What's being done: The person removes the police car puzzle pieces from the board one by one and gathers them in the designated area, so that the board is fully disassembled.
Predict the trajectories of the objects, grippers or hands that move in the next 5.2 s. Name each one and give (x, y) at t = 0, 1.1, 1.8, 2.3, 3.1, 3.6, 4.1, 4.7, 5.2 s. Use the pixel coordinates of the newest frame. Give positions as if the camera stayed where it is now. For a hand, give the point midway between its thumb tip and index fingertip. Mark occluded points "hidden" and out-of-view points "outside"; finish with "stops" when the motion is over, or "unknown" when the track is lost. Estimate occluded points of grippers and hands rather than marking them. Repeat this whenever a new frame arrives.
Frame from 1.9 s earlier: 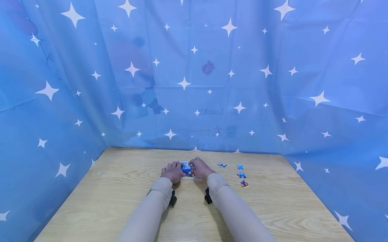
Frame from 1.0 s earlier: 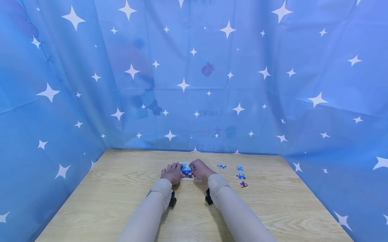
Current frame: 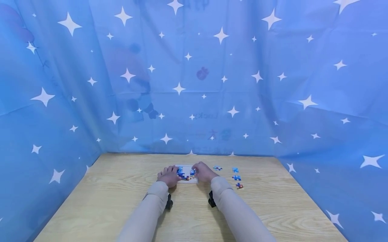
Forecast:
blue and white puzzle piece: (193, 172) (206, 173) (216, 175) (219, 175) stops
right hand: (198, 172) (212, 173) (221, 174) (224, 175) (224, 173) (207, 170) (194, 178) stops

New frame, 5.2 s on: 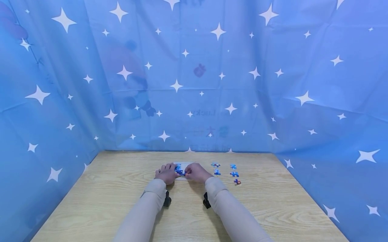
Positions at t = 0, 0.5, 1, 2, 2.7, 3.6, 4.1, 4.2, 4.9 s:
dark blue and orange puzzle piece: (184, 174) (185, 174) (187, 173) (194, 171) (201, 171) (213, 173) (218, 176) (218, 177) (218, 182)
right hand: (190, 176) (191, 176) (194, 175) (201, 173) (208, 174) (221, 176) (225, 178) (225, 179) (226, 183)

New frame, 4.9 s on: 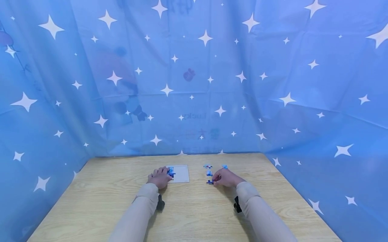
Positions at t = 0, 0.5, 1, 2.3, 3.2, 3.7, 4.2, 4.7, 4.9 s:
right hand: (218, 183) (218, 184) (219, 184) (188, 173) (178, 169) (178, 168) (178, 168) stops

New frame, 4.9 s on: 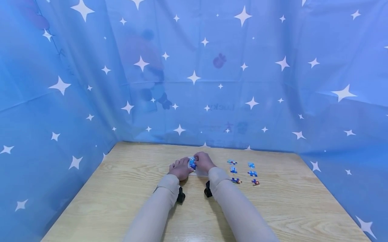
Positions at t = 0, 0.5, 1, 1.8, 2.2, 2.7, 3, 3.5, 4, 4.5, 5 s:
light blue corner puzzle piece: (192, 161) (192, 161) (192, 161) (196, 160) (200, 160) (204, 160) (207, 160) (211, 161) (215, 161) stops
right hand: (199, 160) (199, 160) (199, 160) (202, 159) (206, 160) (210, 159) (214, 159) (218, 161) (222, 161) stops

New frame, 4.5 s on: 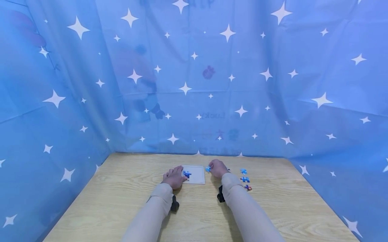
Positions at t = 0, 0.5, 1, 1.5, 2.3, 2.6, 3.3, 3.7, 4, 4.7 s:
right hand: (215, 169) (215, 169) (206, 167) (199, 170) (193, 173) (193, 174) (192, 174) (193, 174) (194, 173) (200, 173)

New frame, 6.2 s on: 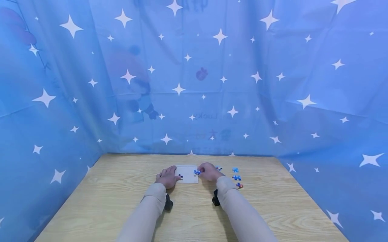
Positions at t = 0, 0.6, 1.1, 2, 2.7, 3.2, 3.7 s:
right hand: (203, 173) (207, 175) (208, 176) (207, 174) (189, 178) (186, 179) (186, 179)

